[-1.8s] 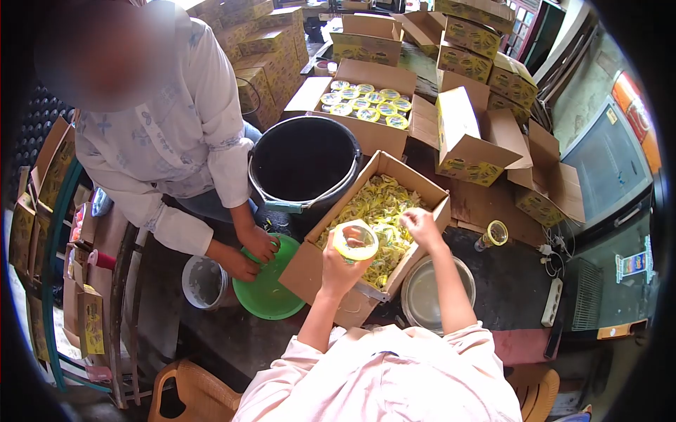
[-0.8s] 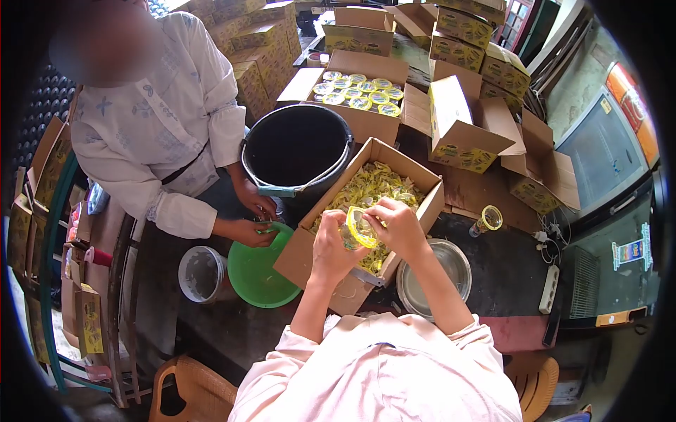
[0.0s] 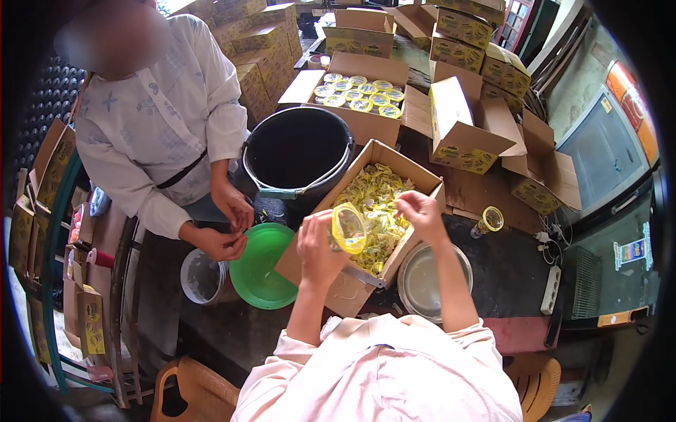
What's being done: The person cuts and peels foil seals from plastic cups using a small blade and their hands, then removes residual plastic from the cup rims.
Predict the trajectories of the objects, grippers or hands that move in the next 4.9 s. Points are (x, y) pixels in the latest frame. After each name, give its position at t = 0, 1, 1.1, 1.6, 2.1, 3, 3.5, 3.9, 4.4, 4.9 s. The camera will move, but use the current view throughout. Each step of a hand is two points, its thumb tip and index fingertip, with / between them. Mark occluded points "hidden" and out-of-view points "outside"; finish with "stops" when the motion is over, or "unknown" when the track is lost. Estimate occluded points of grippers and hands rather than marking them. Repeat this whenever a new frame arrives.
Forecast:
clear plastic cup with yellow rim: (345, 229) (351, 236) (353, 233) (356, 248) (362, 251) (365, 230) (358, 236) (351, 246) (359, 249) (366, 252)
yellow foil seal piece: (351, 228) (345, 234) (345, 231) (354, 245) (363, 248) (369, 227) (365, 233) (359, 242) (364, 241) (366, 239)
left hand: (352, 237)/(338, 217) (363, 255)/(346, 215) (359, 256)/(348, 220) (370, 269)/(361, 230) (370, 275)/(369, 244) (365, 253)/(351, 210) (373, 245)/(355, 216) (363, 265)/(356, 230) (366, 263)/(358, 233) (373, 269)/(369, 237)
right hand: (398, 202)/(394, 202) (394, 224)/(388, 210) (390, 209)/(389, 202) (356, 238)/(359, 227) (366, 232)/(373, 231) (372, 218)/(381, 220) (372, 234)/(378, 236) (369, 250)/(382, 254) (359, 245)/(374, 232) (361, 237)/(369, 232)

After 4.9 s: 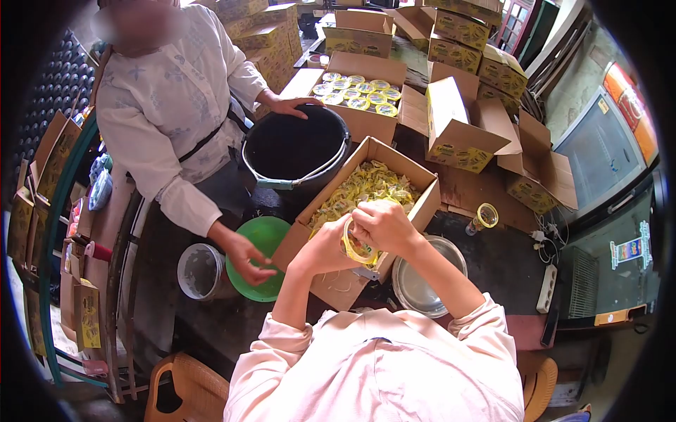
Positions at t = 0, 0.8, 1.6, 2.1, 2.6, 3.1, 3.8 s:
clear plastic cup with yellow rim: (359, 242) (360, 214) (321, 259) (297, 256) (280, 248) (282, 270) (323, 261)
small metal blade: (364, 273) (364, 273) (364, 273) (364, 273) (364, 273) (361, 270) (388, 269)
yellow foil seal piece: (359, 229) (371, 186) (387, 202) hidden hidden hidden hidden
left hand: (366, 258)/(363, 227) (368, 224)/(358, 198) (342, 261)/(318, 241) (314, 261)/(291, 233) (299, 258)/(276, 228) (304, 278)/(277, 253) (339, 266)/(310, 245)
right hand: (354, 227)/(362, 222) (376, 178)/(378, 187) (376, 206)/(379, 203) (368, 227)/(372, 215) (387, 248)/(391, 248) (382, 269)/(385, 271) (388, 290)/(391, 280)

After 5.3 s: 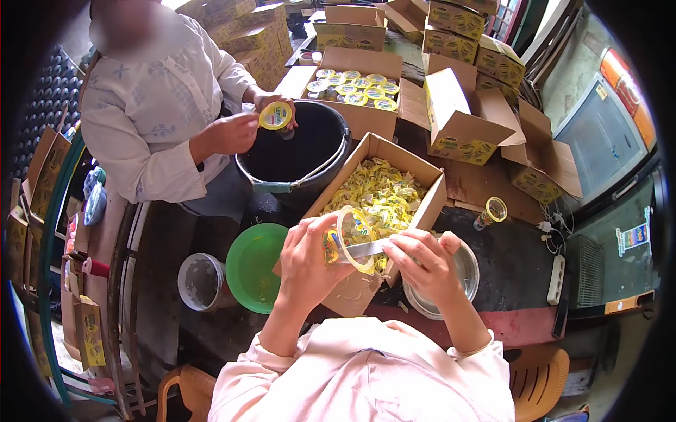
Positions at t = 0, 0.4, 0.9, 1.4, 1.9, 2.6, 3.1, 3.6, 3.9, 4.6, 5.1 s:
clear plastic cup with yellow rim: (349, 241) (358, 252) (356, 267) (348, 259) (347, 256) (351, 256) (349, 254) (349, 255) (352, 257) (349, 260) (352, 266)
small metal blade: (369, 249) (377, 256) (374, 271) (362, 261) (361, 259) (363, 258) (361, 258) (358, 256) (361, 258) (358, 263) (359, 265)
left hand: (357, 255)/(337, 219) (365, 268)/(345, 232) (362, 282)/(346, 249) (361, 278)/(339, 241) (359, 273)/(333, 232) (362, 272)/(338, 233) (361, 270)/(337, 230) (363, 272)/(338, 231) (365, 273)/(341, 232) (363, 279)/(342, 236) (367, 285)/(348, 238)
right hand: (400, 259)/(388, 247) (403, 265)/(394, 257) (394, 278)/(386, 271) (385, 270)/(374, 262) (390, 266)/(379, 258) (388, 265)/(377, 257) (391, 260)/(381, 253) (384, 261)/(376, 256) (388, 264)/(380, 258) (382, 269)/(376, 263) (385, 272)/(380, 266)

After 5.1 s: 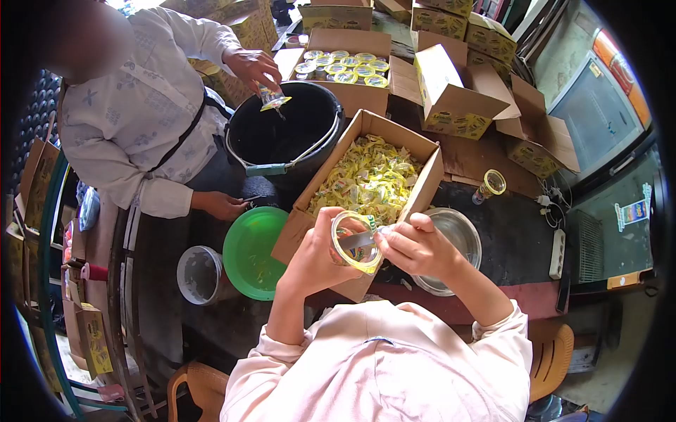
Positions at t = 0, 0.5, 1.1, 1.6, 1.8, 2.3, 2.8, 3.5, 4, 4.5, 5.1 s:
clear plastic cup with yellow rim: (354, 242) (358, 241) (369, 248) (370, 250) (366, 254) (366, 255) (358, 240) (366, 250) (365, 230) (368, 236) (357, 235)
small metal blade: (360, 239) (365, 238) (371, 239) (370, 242) (368, 245) (379, 236) (390, 220) (393, 233) (377, 221) (395, 222) (390, 218)
left hand: (370, 261)/(347, 212) (372, 265)/(354, 214) (377, 276)/(369, 220) (372, 283)/(379, 224) (369, 286)/(376, 227) (368, 288)/(378, 228) (377, 259)/(362, 214) (373, 285)/(384, 233) (388, 247)/(378, 213) (385, 259)/(380, 223) (375, 269)/(376, 220)
right hand: (388, 246)/(382, 240) (395, 241)/(393, 239) (399, 242)/(401, 241) (400, 240)/(400, 238) (399, 242)/(401, 242) (397, 237)/(401, 240) (397, 232)/(398, 233) (400, 241)/(403, 243) (405, 223)/(409, 228) (405, 228)/(410, 232) (418, 219)/(413, 219)

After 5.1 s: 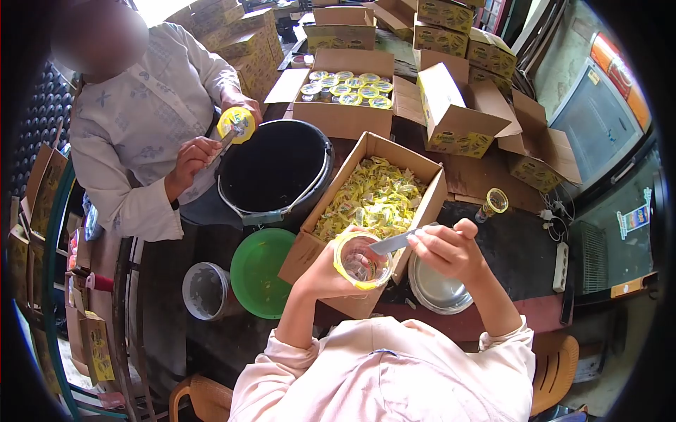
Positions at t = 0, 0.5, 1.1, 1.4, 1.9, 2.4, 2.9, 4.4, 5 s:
clear plastic cup with yellow rim: (362, 261) (367, 265) (374, 278) (375, 290) (370, 299) (375, 281) (380, 244) (380, 253) (371, 266)
small metal blade: (393, 244) (387, 251) (382, 266) (383, 278) (383, 286) (383, 266) (387, 234) (384, 256) (383, 269)
left hand: (379, 292)/(380, 245) (380, 296)/(381, 254) (379, 309)/(389, 269) (371, 321)/(397, 281) (351, 321)/(384, 313) (355, 307)/(393, 281) (389, 273)/(381, 216) (389, 278)/(392, 244) (374, 301)/(391, 263)
right hand: (420, 244)/(415, 245) (413, 252)/(408, 254) (403, 260)/(406, 264) (402, 267)/(406, 271) (404, 277)/(405, 278) (409, 262)/(411, 265) (411, 238)/(417, 246) (408, 255)/(408, 256) (404, 263)/(402, 263)

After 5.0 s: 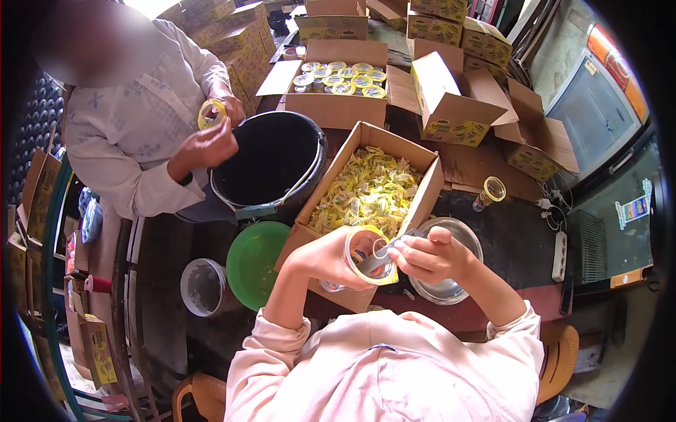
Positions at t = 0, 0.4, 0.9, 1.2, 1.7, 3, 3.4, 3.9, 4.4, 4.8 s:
clear plastic cup with yellow rim: (365, 257) (358, 252) (352, 238) (326, 237) (334, 249) (328, 258) (307, 265) (306, 246) (310, 238) (335, 252)
small metal blade: (378, 260) (385, 243) (406, 186) (386, 243) (375, 264) (381, 272) (380, 269) (377, 267) (398, 261) (391, 243)
left hand: (370, 293)/(387, 254) (361, 291)/(380, 250) (362, 270)/(373, 235) (341, 258)/(334, 226) (346, 270)/(335, 234) (341, 278)/(332, 247) (323, 284)/(304, 244) (314, 273)/(300, 229) (332, 265)/(299, 216) (366, 282)/(327, 226)
right hand: (400, 253)/(398, 253) (409, 239)/(407, 239) (417, 201)/(422, 199) (390, 255)/(396, 238) (376, 274)/(389, 254) (394, 219)/(403, 193) (395, 262)/(402, 262) (389, 273)/(396, 265) (411, 273)/(411, 257) (389, 251)/(398, 250)

